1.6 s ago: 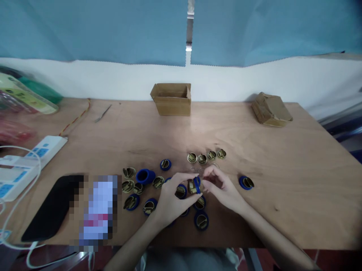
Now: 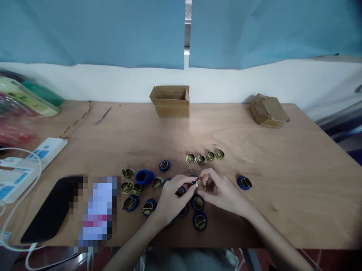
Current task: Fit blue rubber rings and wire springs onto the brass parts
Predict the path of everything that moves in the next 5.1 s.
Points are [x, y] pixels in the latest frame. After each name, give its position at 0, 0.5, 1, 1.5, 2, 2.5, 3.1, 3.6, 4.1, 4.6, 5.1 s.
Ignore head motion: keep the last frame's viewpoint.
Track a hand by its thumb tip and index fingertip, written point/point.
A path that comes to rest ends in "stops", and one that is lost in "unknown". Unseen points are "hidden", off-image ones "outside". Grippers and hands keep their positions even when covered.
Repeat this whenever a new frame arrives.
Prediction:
brass part with blue rubber ring: [197, 184] [198, 184] [202, 177] [238, 164] [239, 162] [239, 165] stops
blue rubber ring: [193, 180] [193, 180] [193, 180] [193, 180] [193, 180] [195, 182] [199, 179] [195, 169] [201, 179] [200, 176] [203, 171]
round brass part: [200, 160] [200, 160] [200, 160] [200, 160] [200, 160] [200, 160] [205, 159] [204, 173] [202, 178] [201, 175] [204, 171]
left hand: [193, 185]/[198, 181] [193, 184]/[193, 181] [193, 182]/[193, 180] [178, 173]/[182, 172] [192, 186]/[192, 178] [195, 188]/[193, 180] [201, 182]/[198, 178] [195, 172]/[196, 161] [201, 187]/[201, 173] [197, 183]/[200, 170] [195, 173]/[197, 161]
right hand: [199, 192]/[200, 181] [198, 191]/[204, 183] [211, 177]/[208, 181] [241, 163]/[245, 169] [234, 159]/[234, 158] [204, 162]/[199, 155] [206, 165]/[204, 154] [201, 180]/[201, 171] [204, 193]/[197, 175] [206, 177]/[200, 166] [209, 173]/[205, 164]

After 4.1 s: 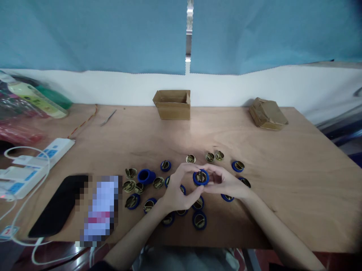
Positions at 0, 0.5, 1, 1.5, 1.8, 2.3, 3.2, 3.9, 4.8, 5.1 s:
blue rubber ring: [201, 178] [200, 174] [203, 170] [201, 168] [199, 170] [202, 172] [199, 174] [199, 173] [199, 170] [201, 169]
round brass part: [201, 177] [200, 174] [203, 170] [201, 168] [200, 170] [202, 172] [199, 176] [200, 174] [200, 170] [201, 169]
left hand: [200, 186]/[200, 171] [197, 182]/[200, 169] [195, 173]/[197, 161] [196, 173]/[198, 163] [193, 171]/[197, 165] [195, 172]/[198, 164] [193, 175]/[197, 170] [195, 173]/[198, 168] stops
right hand: [203, 191]/[197, 174] [205, 176]/[200, 166] [208, 172]/[204, 163] [206, 171]/[203, 163] [206, 170]/[202, 162] [207, 168]/[200, 164] [203, 172]/[199, 169] [203, 169]/[200, 168] [204, 172]/[198, 167] [207, 166]/[201, 167]

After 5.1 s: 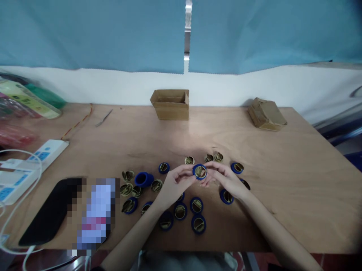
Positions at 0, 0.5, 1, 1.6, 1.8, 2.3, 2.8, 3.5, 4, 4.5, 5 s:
blue rubber ring: [200, 172] [201, 169] [192, 172] [190, 172] [191, 174] [189, 171] [184, 168] [186, 171] [184, 176] [186, 180] [187, 181]
round brass part: [200, 172] [201, 169] [191, 171] [189, 171] [190, 174] [186, 169] [186, 168] [187, 170] [185, 176] [187, 180] [188, 181]
thin wire spring: hidden hidden hidden hidden hidden hidden hidden [196, 175] [194, 177] [191, 185] [189, 188]
left hand: [197, 177]/[197, 167] [197, 180]/[195, 161] [187, 169]/[189, 169] [185, 168]/[188, 171] [187, 170]/[190, 172] [184, 164]/[182, 168] [181, 161]/[181, 165] [184, 162]/[183, 166] [184, 162]/[184, 169] [188, 166]/[186, 173] [189, 166]/[186, 175]
right hand: [206, 169]/[200, 169] [206, 168]/[205, 169] [205, 169]/[203, 172] [200, 174]/[201, 173] [198, 173]/[200, 172] [198, 175]/[199, 174] [198, 175]/[200, 175] [200, 177]/[203, 181] [199, 177]/[199, 180] [197, 191]/[189, 193] [191, 194]/[190, 194]

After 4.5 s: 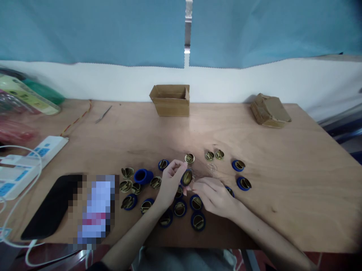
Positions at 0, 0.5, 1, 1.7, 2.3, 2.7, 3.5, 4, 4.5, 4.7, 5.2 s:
blue rubber ring: [186, 178] [187, 179] [189, 180] [190, 182] [190, 184] [190, 184] [190, 192] [186, 197] [186, 197] [188, 188] [193, 185]
round brass part: [187, 178] [188, 179] [190, 180] [191, 182] [192, 184] [192, 184] [191, 192] [188, 194] [188, 195] [190, 187] [194, 184]
left hand: [188, 163]/[186, 170] [189, 164]/[186, 172] [192, 165]/[189, 175] [195, 166]/[191, 176] [195, 168]/[192, 177] [196, 169]/[192, 179] [201, 179]/[193, 188] [198, 190]/[191, 193] [197, 190]/[191, 192] [195, 175]/[191, 182] [195, 173]/[195, 178]
right hand: [197, 189]/[188, 191] [191, 192]/[189, 192] [191, 191]/[190, 190] [194, 190]/[192, 191] [196, 189]/[192, 191] [195, 189]/[193, 190] [195, 197]/[201, 202] [190, 203]/[195, 210] [189, 203]/[192, 210] [192, 195]/[192, 193] [200, 181]/[204, 180]

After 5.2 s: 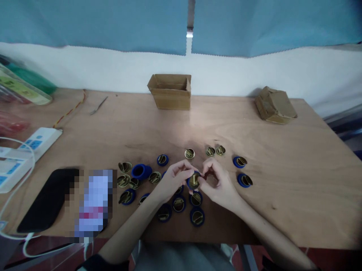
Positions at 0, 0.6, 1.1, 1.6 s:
blue rubber ring: [193, 181] [195, 172] [204, 168] [229, 168]
round brass part: [194, 181] [193, 172] [205, 168] [231, 168]
left hand: [196, 170]/[196, 174] [202, 182]/[193, 155] [202, 181]/[203, 161] [188, 165]/[192, 165]
right hand: [200, 178]/[206, 177] [207, 172]/[208, 171] [209, 169]/[208, 173] [233, 164]/[234, 168]

